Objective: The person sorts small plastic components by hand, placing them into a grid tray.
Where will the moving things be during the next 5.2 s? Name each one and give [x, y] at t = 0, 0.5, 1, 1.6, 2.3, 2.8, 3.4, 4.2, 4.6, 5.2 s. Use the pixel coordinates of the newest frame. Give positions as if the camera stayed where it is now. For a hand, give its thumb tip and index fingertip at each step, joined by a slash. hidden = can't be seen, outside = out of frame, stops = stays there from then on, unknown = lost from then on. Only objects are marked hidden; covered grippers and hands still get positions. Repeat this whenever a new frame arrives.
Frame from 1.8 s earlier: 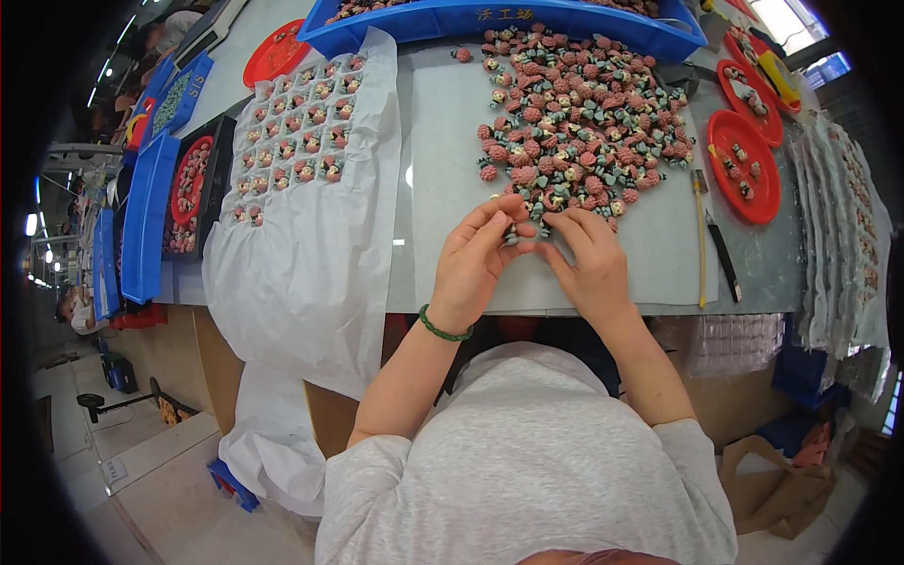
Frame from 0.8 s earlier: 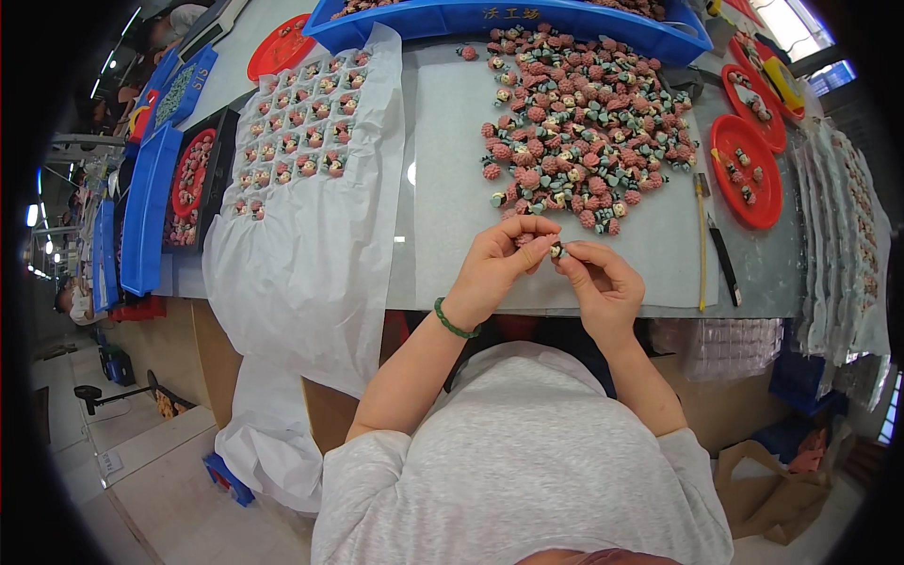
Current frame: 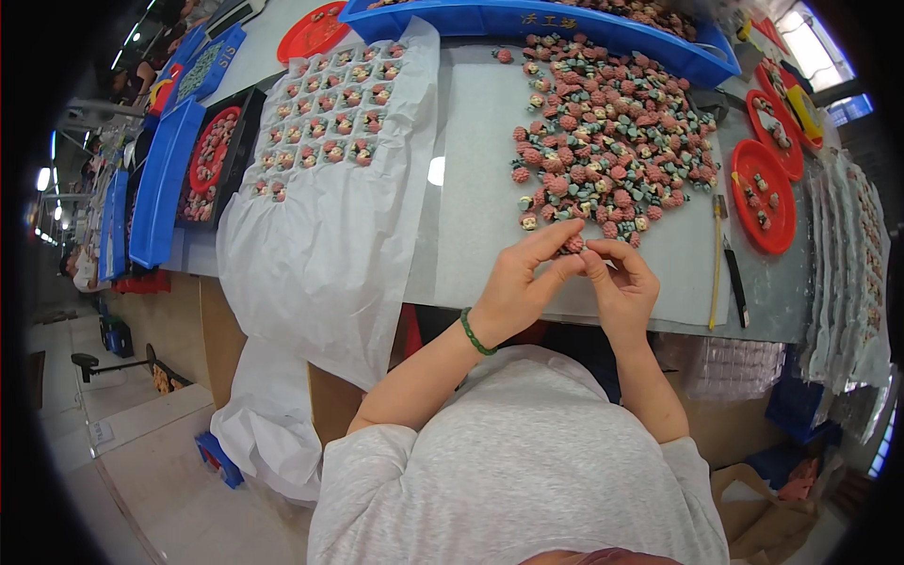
pink-haired mini figurine: [573, 246] [311, 188] stops
pink-haired mini figurine: [528, 222] [528, 222] [528, 222] [557, 248] [575, 242] [578, 246] [583, 259] [528, 252] [532, 248] [542, 255]
pink-haired mini figurine: hidden hidden hidden hidden hidden hidden hidden [580, 221] [574, 248] [573, 254]
left hand: [575, 260]/[576, 224] [335, 183]/[316, 159] [322, 184]/[299, 169] [551, 245]/[558, 229] [541, 246]/[555, 226] [545, 254]/[553, 228] [519, 293]/[535, 261] [556, 245]/[561, 225] [561, 236]/[572, 235] [553, 255]/[567, 230]
right hand: [588, 259]/[589, 245] [605, 251]/[584, 244] [552, 252]/[553, 232] [558, 264]/[566, 242] [577, 266]/[596, 237] [586, 253]/[594, 232] [585, 268]/[590, 246] [590, 237]/[590, 211] [588, 257]/[581, 243] [579, 274]/[590, 247]

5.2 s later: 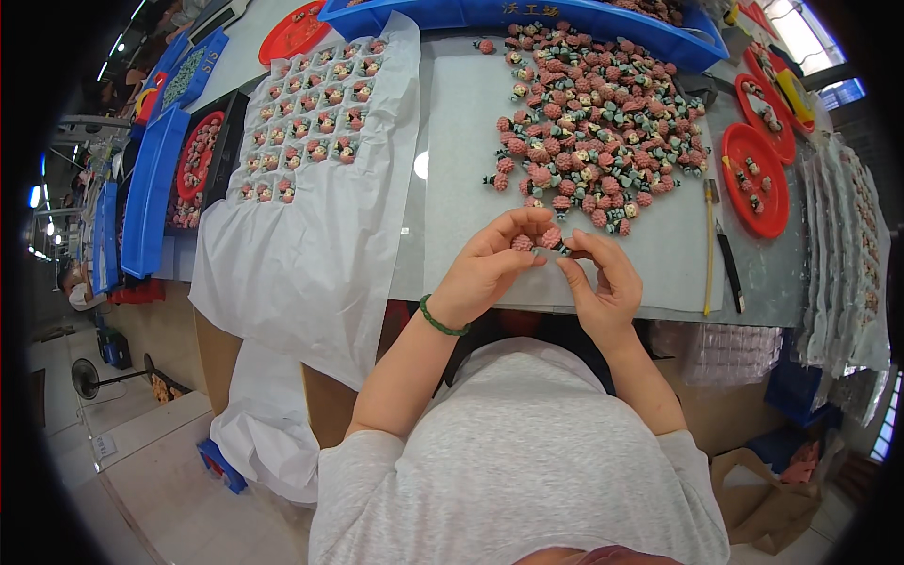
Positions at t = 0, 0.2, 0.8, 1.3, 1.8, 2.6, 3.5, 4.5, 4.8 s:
pink-haired mini figurine: [555, 242] [560, 251] [481, 230] hidden hidden [312, 188] stops
pink-haired mini figurine: hidden hidden hidden hidden hidden [558, 233] [558, 237] [541, 232] [524, 238]
left hand: [536, 244]/[549, 218] [524, 240]/[528, 206] [483, 237]/[476, 197] [333, 183]/[304, 165] [373, 176]/[337, 152] [548, 223]/[556, 210] [544, 227]/[557, 214] [531, 219]/[549, 205] [529, 211]/[545, 203]
right hand: [564, 263]/[574, 234] [568, 262]/[575, 241] [561, 247]/[547, 247] [552, 253]/[546, 253] [504, 186]/[484, 165] [570, 248]/[565, 232] [566, 252]/[576, 229] [579, 214]/[588, 192] [598, 182]/[597, 160]

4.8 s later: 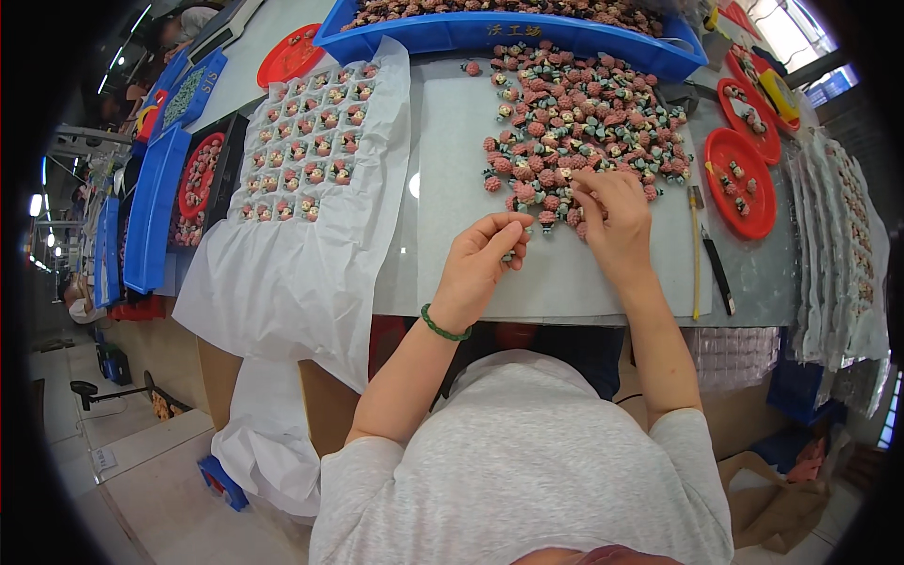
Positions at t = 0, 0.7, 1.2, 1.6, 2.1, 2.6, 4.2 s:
pink-haired mini figurine: hidden [542, 250] [539, 243] [538, 254] [543, 257] [536, 247] [336, 208]
left hand: [515, 225]/[531, 218] [534, 227]/[551, 223] [530, 230]/[539, 223] [526, 245]/[535, 222] [515, 239]/[526, 203] [528, 254]/[533, 226] [513, 236]/[518, 221]
right hand: [582, 195]/[579, 173] [556, 253]/[549, 233] [548, 262]/[551, 244] [547, 271]/[561, 245] [554, 267]/[559, 252] [549, 256]/[550, 242] [533, 254]/[537, 236]

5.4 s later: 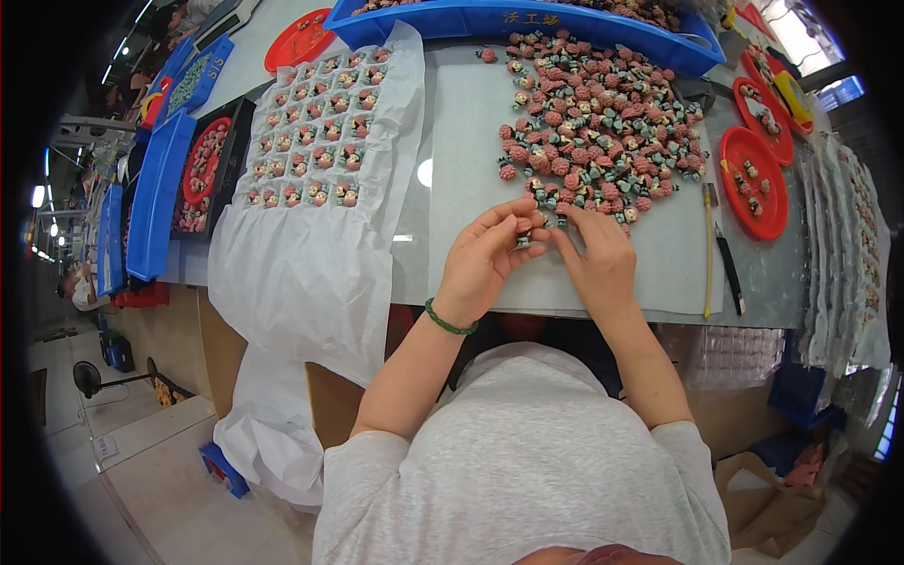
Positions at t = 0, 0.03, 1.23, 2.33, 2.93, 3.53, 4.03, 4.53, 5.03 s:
pink-haired mini figurine: [524, 232] [520, 236] [527, 233] [220, 226] [231, 225] [246, 225] stops
pink-haired mini figurine: [561, 215] [562, 214] [560, 238] [222, 229] [233, 229] [246, 230] stops
left hand: [517, 218]/[532, 201] [517, 217]/[533, 200] [539, 231]/[551, 214] [234, 217]/[218, 208] [268, 219]/[241, 217] [484, 225]/[486, 196] [512, 210]/[512, 185] [516, 210]/[523, 192] [528, 222]/[540, 198]
right hand: [564, 229]/[572, 211] [566, 225]/[572, 207] [568, 261]/[574, 239] [558, 256]/[549, 248] [550, 262]/[544, 254] [552, 168]/[532, 143] [553, 172]/[532, 148] [555, 219]/[551, 203] [542, 239]/[551, 218]

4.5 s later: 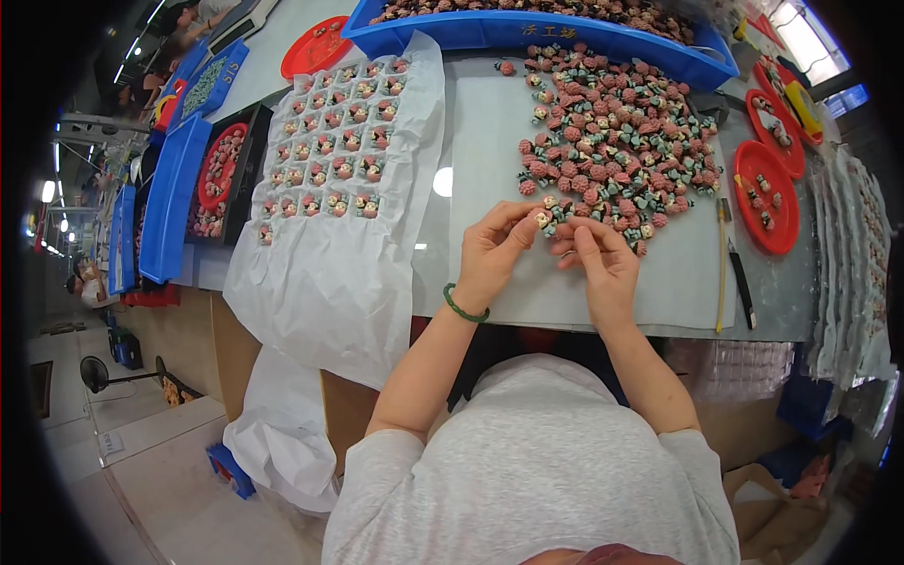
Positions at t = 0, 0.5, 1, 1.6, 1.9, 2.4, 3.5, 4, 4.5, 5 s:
pink-haired mini figurine: [544, 220] [552, 232] [523, 214] [522, 212] [523, 212] [526, 215] [517, 233] [536, 230] [436, 228] [348, 231]
pink-haired mini figurine: hidden hidden hidden hidden hidden [553, 215] [545, 235] [552, 242] [466, 235] [358, 236]
left hand: [535, 226]/[543, 208] [548, 238]/[560, 215] [514, 212]/[524, 189] [517, 212]/[525, 188] [515, 212]/[521, 186] [519, 212]/[523, 187] [530, 238]/[544, 216] [537, 228]/[542, 201] [490, 241]/[482, 205] [297, 231]/[282, 220]
right hand: [573, 235]/[569, 219] [561, 254]/[569, 235] [560, 217]/[563, 192] [555, 207]/[548, 183] [560, 205]/[549, 181] [565, 218]/[569, 185] [560, 243]/[570, 214] [569, 246]/[570, 231] [573, 243]/[560, 238] [576, 260]/[571, 252]

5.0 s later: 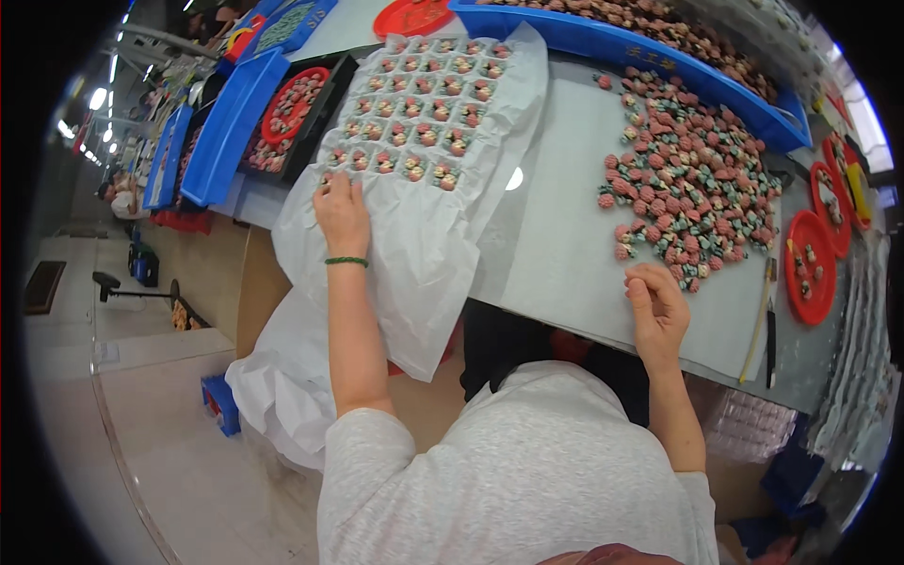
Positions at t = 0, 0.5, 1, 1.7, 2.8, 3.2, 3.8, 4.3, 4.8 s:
pink-haired mini figurine: [420, 195] [349, 185] stops
pink-haired mini figurine: [433, 203] [349, 190] stops
pink-haired mini figurine: hidden hidden [612, 246] [619, 265] [606, 265] [580, 252] [590, 254] hidden hidden
pink-haired mini figurine: hidden hidden hidden hidden [622, 245] [609, 260] [610, 265] [601, 263] [524, 225]
left hand: [359, 185]/[346, 172] [431, 182]/[418, 156] [606, 238]/[615, 236] [614, 258]/[625, 243] [606, 243]/[617, 237] [606, 247]/[614, 239] [601, 264]/[613, 245] [598, 267]/[606, 243] [534, 239]/[528, 196]
right hand: [635, 281]/[632, 273] [627, 260]/[621, 235] [628, 270]/[644, 243] [619, 279]/[638, 257] [619, 256]/[624, 227] [614, 274]/[616, 256] [618, 279]/[633, 254] [611, 279]/[611, 264] [625, 278]/[613, 279]

